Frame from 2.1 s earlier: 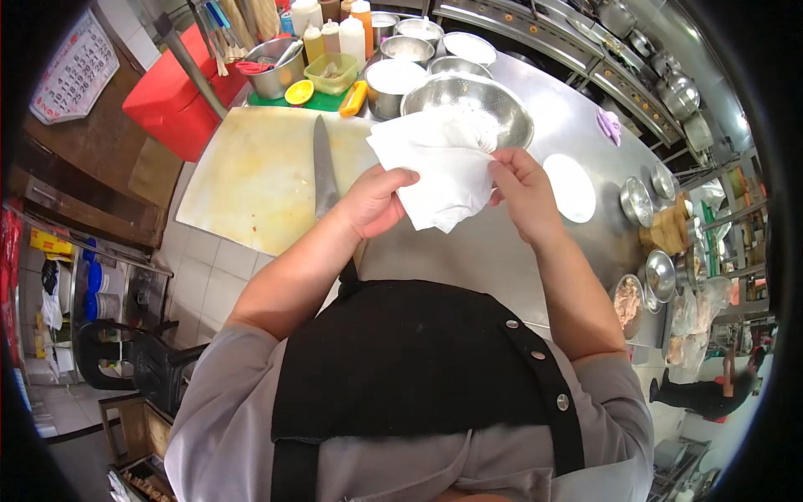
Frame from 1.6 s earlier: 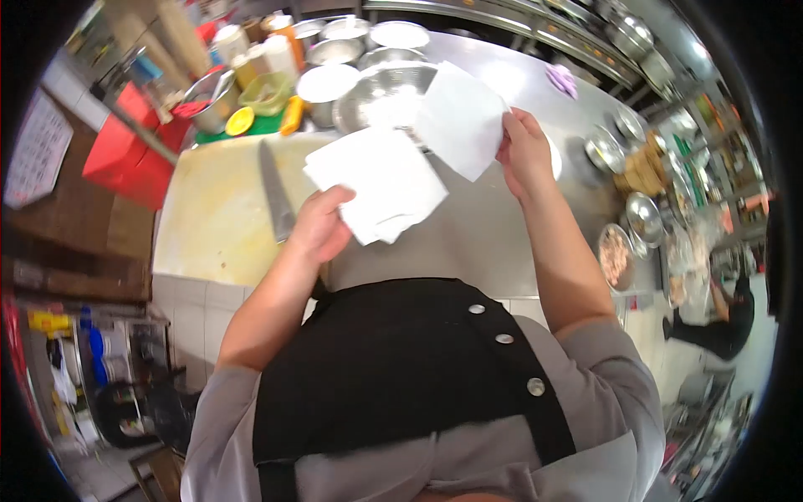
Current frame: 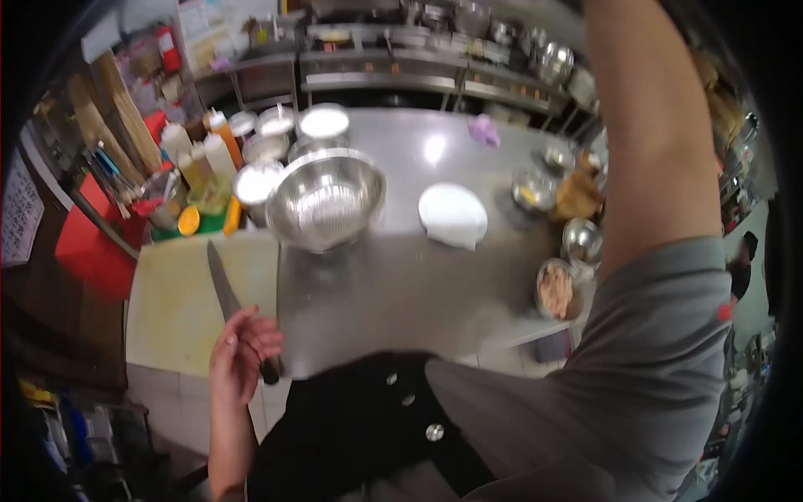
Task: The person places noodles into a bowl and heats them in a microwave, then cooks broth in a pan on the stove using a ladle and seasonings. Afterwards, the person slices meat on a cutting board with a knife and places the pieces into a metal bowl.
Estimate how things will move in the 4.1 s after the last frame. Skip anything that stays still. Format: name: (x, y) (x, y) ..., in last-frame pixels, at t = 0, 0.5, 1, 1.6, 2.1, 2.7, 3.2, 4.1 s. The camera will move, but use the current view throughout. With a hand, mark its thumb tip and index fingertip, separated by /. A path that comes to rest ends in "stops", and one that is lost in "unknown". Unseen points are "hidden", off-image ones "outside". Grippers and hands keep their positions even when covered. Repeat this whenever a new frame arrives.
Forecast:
empty clear plastic bag: hidden hidden hidden hidden hidden (661, 276) (670, 276) (400, 309)

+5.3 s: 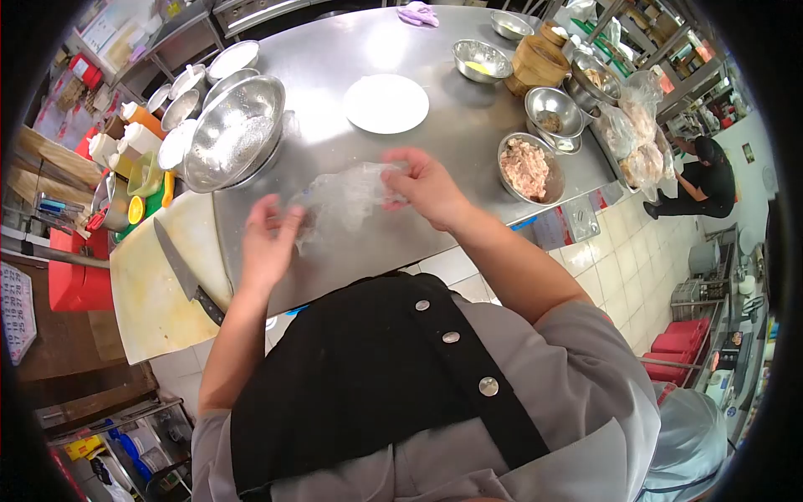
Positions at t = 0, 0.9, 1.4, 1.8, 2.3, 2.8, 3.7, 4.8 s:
empty clear plastic bag: (344, 203) (315, 180) (349, 156) (354, 138) (401, 162) (291, 190) (137, 282) (150, 284)
left hand: (299, 217)/(281, 204) (281, 166)/(281, 166) (322, 167)/(294, 167) (303, 150)/(297, 150) (338, 176)/(337, 170) (207, 299)/(201, 278) (133, 402)/(130, 390) (102, 325)/(100, 313)
right hand: (383, 174)/(379, 171) (346, 138)/(348, 131) (341, 91)/(329, 82) (347, 73)/(333, 57) (350, 206)/(348, 200) (245, 253)/(241, 240) (101, 318)/(105, 310) (110, 247)/(118, 235)

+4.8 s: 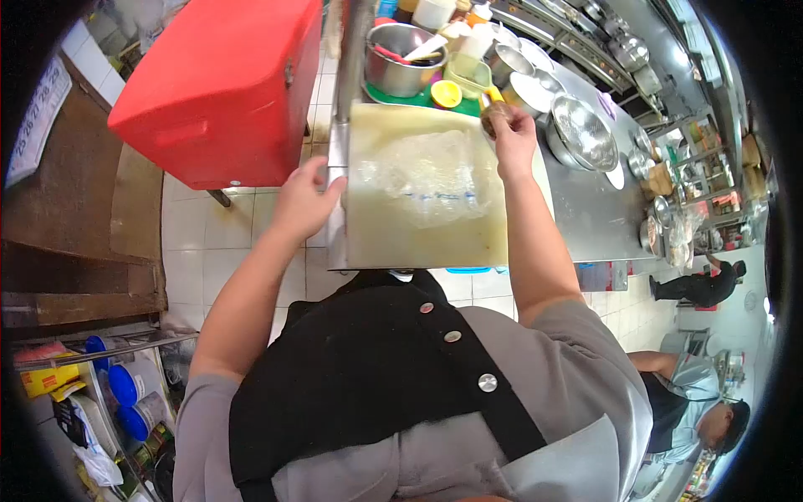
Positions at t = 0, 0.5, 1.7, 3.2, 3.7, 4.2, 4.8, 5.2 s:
small brown piece of ginger: (492, 119) (450, 130) hidden hidden hidden hidden hidden hidden
left hand: (339, 184)/(322, 164) (162, 322)/(164, 320) (87, 161)/(90, 162) outside outside outside outside outside
right hand: (491, 114)/(498, 112) (421, 180)/(441, 159) (201, 2)/outside outside outside outside (474, 7)/(472, 10) (485, 19)/(483, 20)

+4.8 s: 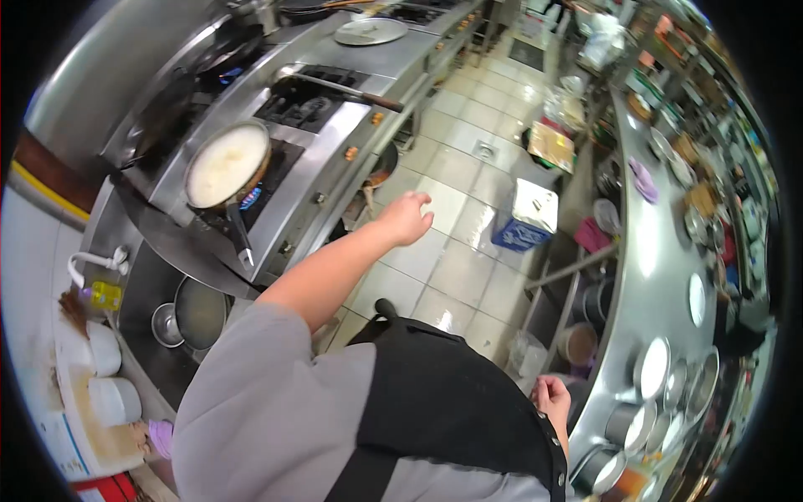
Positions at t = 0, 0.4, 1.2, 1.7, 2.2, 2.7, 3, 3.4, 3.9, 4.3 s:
long steel ladle with dark handle: (334, 87) (335, 86) (503, 161) (655, 291) (663, 386) (660, 416) stops
small metal spoon: hidden hidden outside outside outside (613, 498) (614, 484) (606, 498) stops
left hand: (429, 215)/(425, 202) (368, 103)/(371, 93) unknown
right hand: (541, 381)/(538, 381) (543, 344)/(541, 347) unknown

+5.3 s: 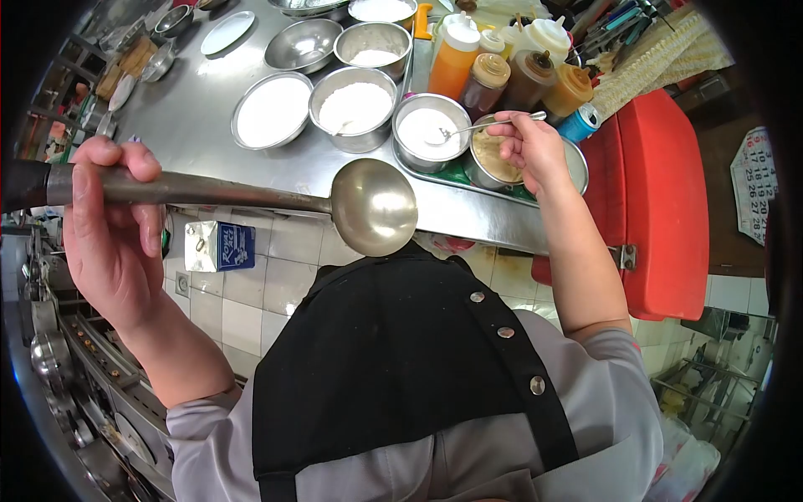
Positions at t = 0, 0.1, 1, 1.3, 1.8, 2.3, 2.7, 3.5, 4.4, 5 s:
long steel ladle with dark handle: (246, 195) (250, 195) (290, 183) (307, 178) (324, 179) (356, 176) (378, 174) (418, 190) (271, 258) (141, 443)
small metal spoon: (489, 124) (490, 125) (542, 156) (535, 159) (544, 161) (563, 170) (602, 167) (590, 179) (562, 154) hidden
left hand: (75, 182)/(116, 145) (82, 181)/(117, 141) (102, 148)/(148, 115) (106, 132)/(156, 103) (110, 126)/(167, 92) (157, 97)/(228, 66) (172, 85)/(244, 59) (199, 64)/(275, 47) (82, 284)/(112, 248) (139, 436)/(136, 436)
right hand: (514, 116)/(497, 117) (516, 118)/(500, 118) (556, 153)/(545, 153) (553, 155)/(537, 157) (563, 161)/(547, 157) (586, 168)/(566, 166) (623, 169)/(607, 164) (615, 186)/(601, 178) (581, 142)/(586, 133) (158, 408)/(187, 419)

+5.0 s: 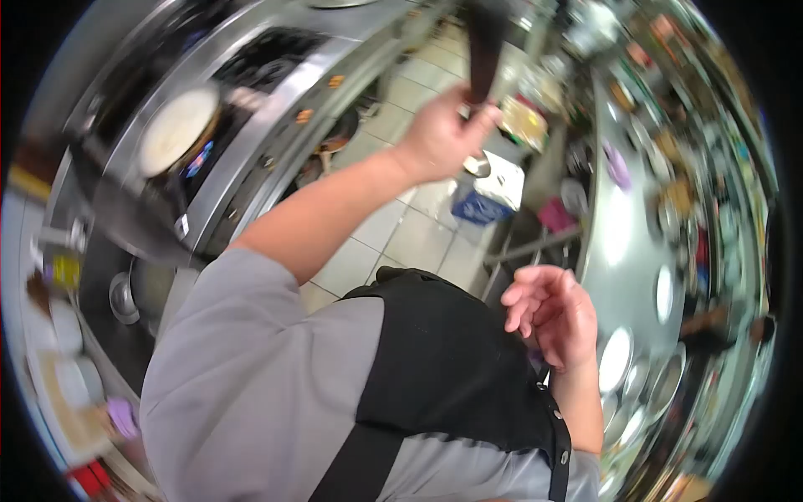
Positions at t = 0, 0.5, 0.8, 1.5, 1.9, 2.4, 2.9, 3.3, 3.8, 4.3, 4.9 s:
long steel ladle with dark handle: (478, 100) (274, 47) (256, 96) (203, 91) (202, 79) (204, 90) (191, 91) (210, 75) (203, 82) (205, 72) (258, 98)
left hand: (497, 117)/(490, 100) (321, 63)/(310, 36) (225, 142)/(202, 125) (168, 228)/(174, 228) (172, 211)/(184, 210) (170, 207)/(185, 213) (171, 207)/(184, 212) (170, 207)/(182, 212) (162, 213)/(184, 201) (264, 275)/(279, 287) (341, 332)/(346, 340)
right hand: (571, 271)/(522, 275) (320, 51)/(302, 68) (309, 131)/(293, 113) (243, 68)/(241, 83) (256, 55)/(249, 64) (267, 81)/(250, 74) (246, 47)/(240, 69) (273, 61)/(257, 60) (252, 41)/(245, 66) (266, 34)/(257, 52) (324, 116)/(321, 114)

